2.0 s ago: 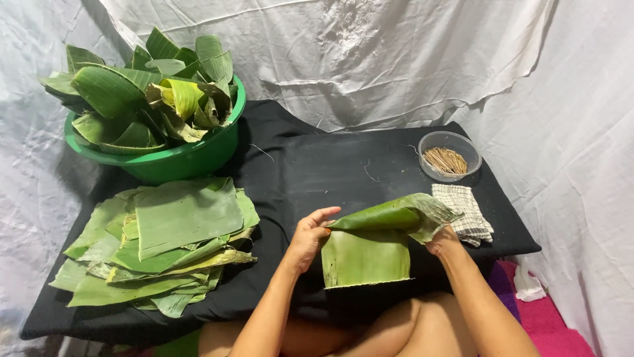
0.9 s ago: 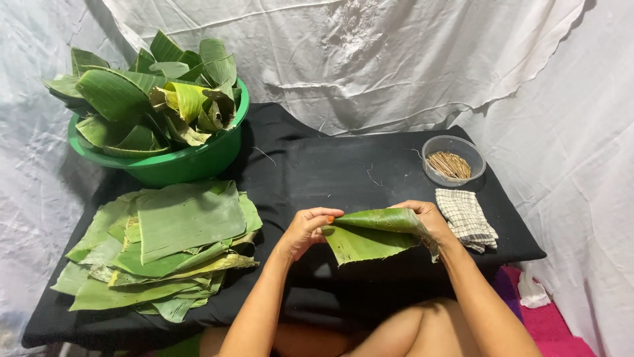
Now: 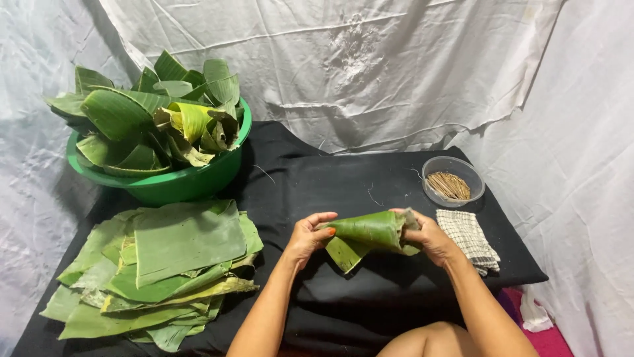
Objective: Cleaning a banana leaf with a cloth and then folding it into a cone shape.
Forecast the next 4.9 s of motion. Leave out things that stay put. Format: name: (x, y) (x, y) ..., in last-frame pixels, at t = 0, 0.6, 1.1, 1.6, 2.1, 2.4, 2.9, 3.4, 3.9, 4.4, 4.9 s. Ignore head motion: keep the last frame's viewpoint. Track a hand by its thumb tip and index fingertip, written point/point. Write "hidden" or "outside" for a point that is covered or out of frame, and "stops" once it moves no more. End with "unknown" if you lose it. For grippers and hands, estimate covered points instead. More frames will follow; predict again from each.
banana leaf cone: (369, 235) (363, 232) (363, 227) (347, 210) (343, 205) (330, 205) (318, 209) (322, 208) (339, 209) (334, 220) (329, 222)
left hand: (336, 232)/(334, 215) (337, 236)/(340, 224) (338, 239)/(342, 225) (333, 225)/(331, 206) (334, 229)/(323, 223) (331, 231)/(311, 200) (327, 226)/(293, 199) (315, 208)/(290, 194) (324, 214)/(293, 198) (338, 227)/(332, 221) (340, 229)/(334, 221)
right hand: (393, 234)/(391, 210) (389, 215)/(392, 200) (379, 217)/(377, 206) (376, 195)/(369, 197) (353, 213)/(360, 198) (347, 217)/(351, 202) (336, 254)/(333, 219) (359, 237)/(342, 232) (379, 228)/(369, 226) (377, 234)/(364, 233) (368, 233)/(362, 227)

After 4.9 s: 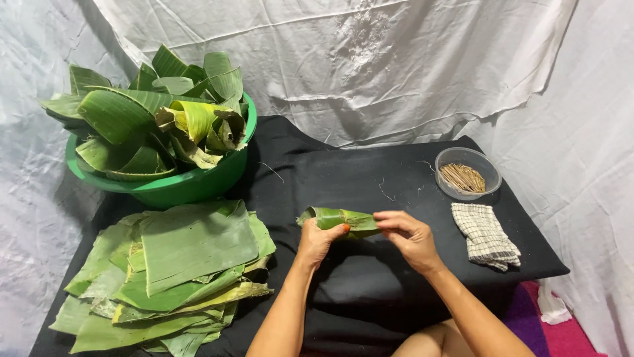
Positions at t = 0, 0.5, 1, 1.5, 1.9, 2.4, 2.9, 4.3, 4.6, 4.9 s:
banana leaf cone: (341, 220) (346, 221) (379, 202) (410, 196) (408, 200) (393, 197) (399, 178) (410, 166) stops
left hand: (353, 228)/(346, 219) (359, 234)/(351, 221) (397, 211)/(390, 202) (415, 198)/(414, 188) (391, 206)/(398, 182) (393, 198)/(394, 192) (421, 188)/(410, 180) (421, 170)/(419, 158) stops
right hand: (382, 231)/(376, 226) (388, 223)/(386, 215) (431, 200)/(431, 194) (464, 196)/(463, 189) (459, 199)/(458, 195) (446, 198)/(444, 194) (457, 190)/(456, 180) (448, 188)/(448, 191) (448, 184)/(447, 186) (447, 184)/(448, 184)

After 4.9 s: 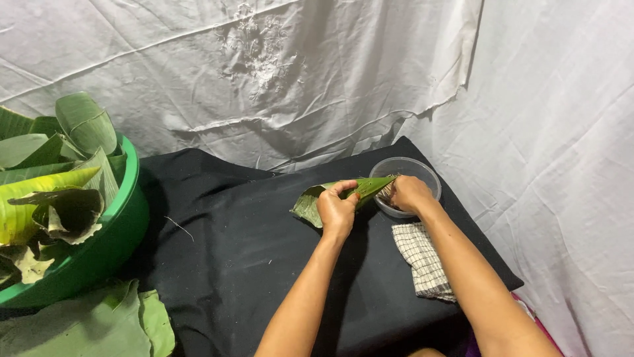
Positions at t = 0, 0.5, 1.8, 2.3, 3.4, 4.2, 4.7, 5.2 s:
banana leaf cone: (344, 195) (344, 195) (346, 197) (349, 198) (334, 207) (340, 222) (318, 232) (294, 252)
thin wooden toothpick: hidden hidden hidden (408, 178) (360, 206) (349, 224) (329, 233) hidden
left hand: (358, 197)/(356, 184) (358, 197)/(356, 185) (360, 199)/(357, 187) (360, 202)/(358, 189) (356, 208)/(355, 199) (338, 219)/(332, 201) (313, 233)/(310, 209) (282, 259)/(260, 213)
right hand: (393, 200)/(395, 199) (394, 201)/(396, 201) (403, 204)/(406, 199) (415, 181)/(413, 181) (365, 212)/(364, 209) (349, 224)/(350, 221) (348, 223)/(354, 201) (343, 265)/(345, 249)

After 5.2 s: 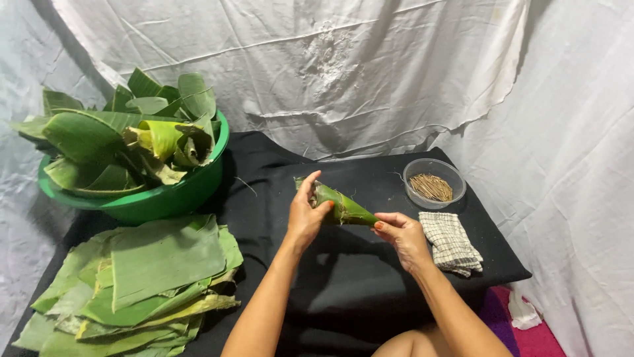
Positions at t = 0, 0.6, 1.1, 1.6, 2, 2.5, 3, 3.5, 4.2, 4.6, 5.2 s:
banana leaf cone: (339, 206) (320, 224) (318, 229) (320, 237) (317, 223) (309, 226) (323, 237) (340, 235) (331, 230) (307, 227) (307, 201)
left hand: (332, 206)/(319, 170) (305, 227)/(298, 206) (295, 239)/(291, 220) (288, 238)/(274, 215) (269, 225)/(273, 210) (298, 234)/(287, 210) (313, 243)/(305, 221) (325, 270)/(323, 244) (279, 253)/(278, 235) (241, 241)/(243, 228) (262, 202)/(233, 191)
right hand: (375, 225)/(377, 214) (349, 259)/(355, 236) (352, 253)/(355, 239) (352, 260)/(361, 240) (357, 250)/(357, 240) (344, 263)/(343, 252) (353, 225)/(344, 227) (365, 223)/(363, 220) (364, 200)/(344, 196) (346, 189)/(321, 195) (330, 204)/(329, 181)

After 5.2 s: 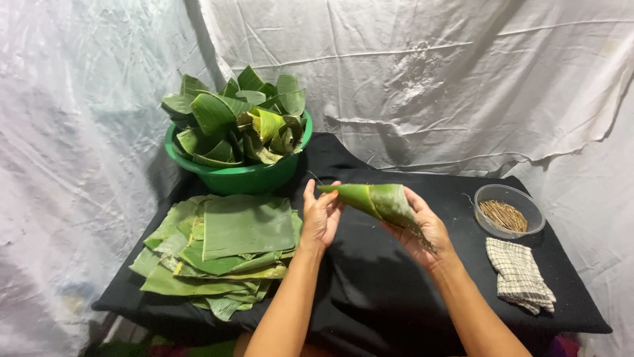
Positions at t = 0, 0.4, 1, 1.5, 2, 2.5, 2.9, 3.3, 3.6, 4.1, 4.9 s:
banana leaf cone: (376, 202) (369, 164) (326, 130) (306, 121) (302, 129) stops
square banana leaf sheet: (248, 226) (248, 226) (248, 226) (248, 226) (248, 226) (248, 226) (248, 226) (258, 223) (290, 217) (353, 222) (409, 251)
left hand: (336, 195)/(310, 182) (348, 148)/(319, 143) (329, 127)/(297, 124) (307, 119)/(289, 124) (304, 132)/(284, 131) (284, 176)/(273, 165) (238, 229)/(220, 218) (230, 227)/(219, 220) (253, 224)/(251, 209) (312, 229)/(318, 219) (369, 261)/(383, 235)
right hand: (401, 208)/(402, 187) (392, 169)/(395, 141) (347, 136)/(348, 111) (328, 115)/(326, 105) (327, 115)/(325, 113) (333, 152)/(325, 156) (287, 220)/(289, 206) (297, 231)/(292, 213) (326, 237)/(321, 212) (391, 257)/(386, 226) (447, 273)/(443, 251)

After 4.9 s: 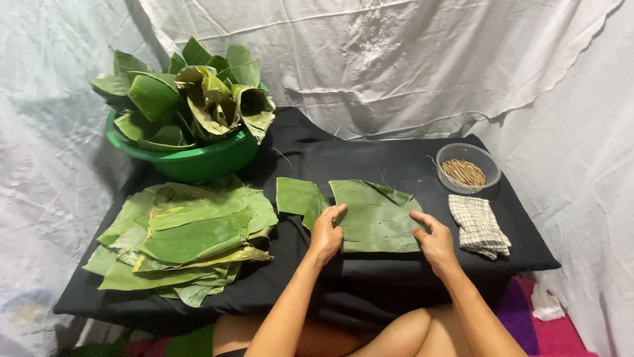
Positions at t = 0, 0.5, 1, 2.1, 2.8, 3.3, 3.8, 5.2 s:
square banana leaf sheet: (375, 217) (378, 226) (380, 226) (387, 223) (387, 232) stops
white checkered cloth: (479, 226) (479, 226) (479, 226) (479, 226) (489, 227) (390, 227) (389, 214) (385, 226)
left hand: (338, 232)/(350, 204) (341, 240)/(351, 214) (341, 241)/(352, 215) (346, 230)/(350, 211) (341, 226)/(340, 211) (341, 229)/(327, 206) (338, 231)/(333, 211) (338, 232)/(335, 210)
right hand: (412, 234)/(408, 213) (399, 223)/(406, 204) (394, 212)/(400, 200) (417, 187)/(413, 192) (456, 215)/(447, 203) (386, 240)/(380, 226) (373, 225)/(370, 213) (374, 242)/(366, 226)

